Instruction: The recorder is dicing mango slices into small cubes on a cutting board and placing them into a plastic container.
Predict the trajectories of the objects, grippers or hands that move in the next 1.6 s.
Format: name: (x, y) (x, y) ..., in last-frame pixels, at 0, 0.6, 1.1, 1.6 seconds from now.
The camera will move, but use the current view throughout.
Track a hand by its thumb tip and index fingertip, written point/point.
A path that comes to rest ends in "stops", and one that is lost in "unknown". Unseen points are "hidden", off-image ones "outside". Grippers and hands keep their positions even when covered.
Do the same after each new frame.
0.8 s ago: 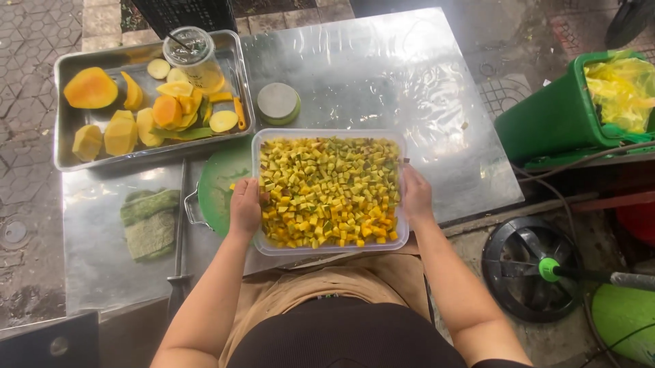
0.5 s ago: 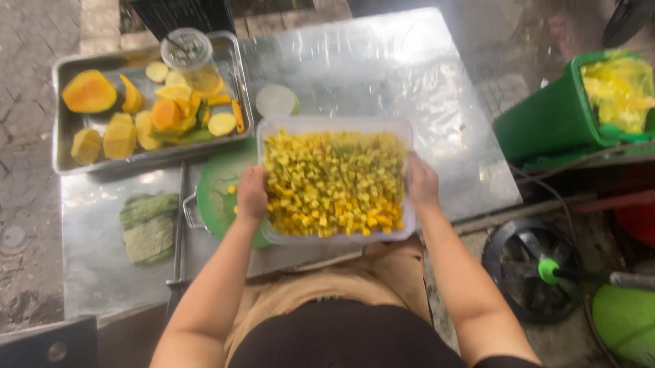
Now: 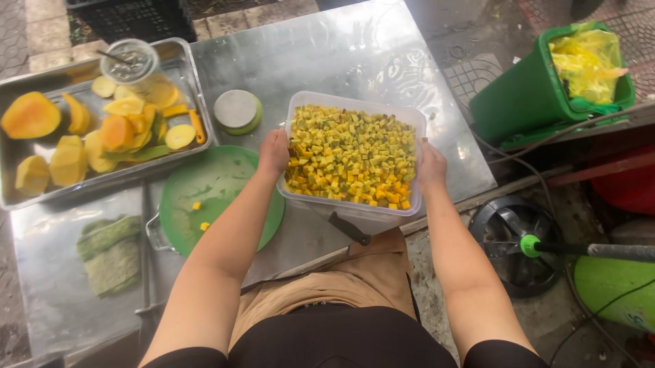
small mango cube: (196, 205) (196, 205) (166, 228) hidden
left hand: (283, 130)/(285, 140) (163, 195)/(153, 189) (202, 218)/(192, 206) (264, 192)/(259, 187)
right hand: (425, 145)/(420, 142) (437, 126)/(443, 117) (423, 139)/(421, 144) (429, 138)/(433, 127)

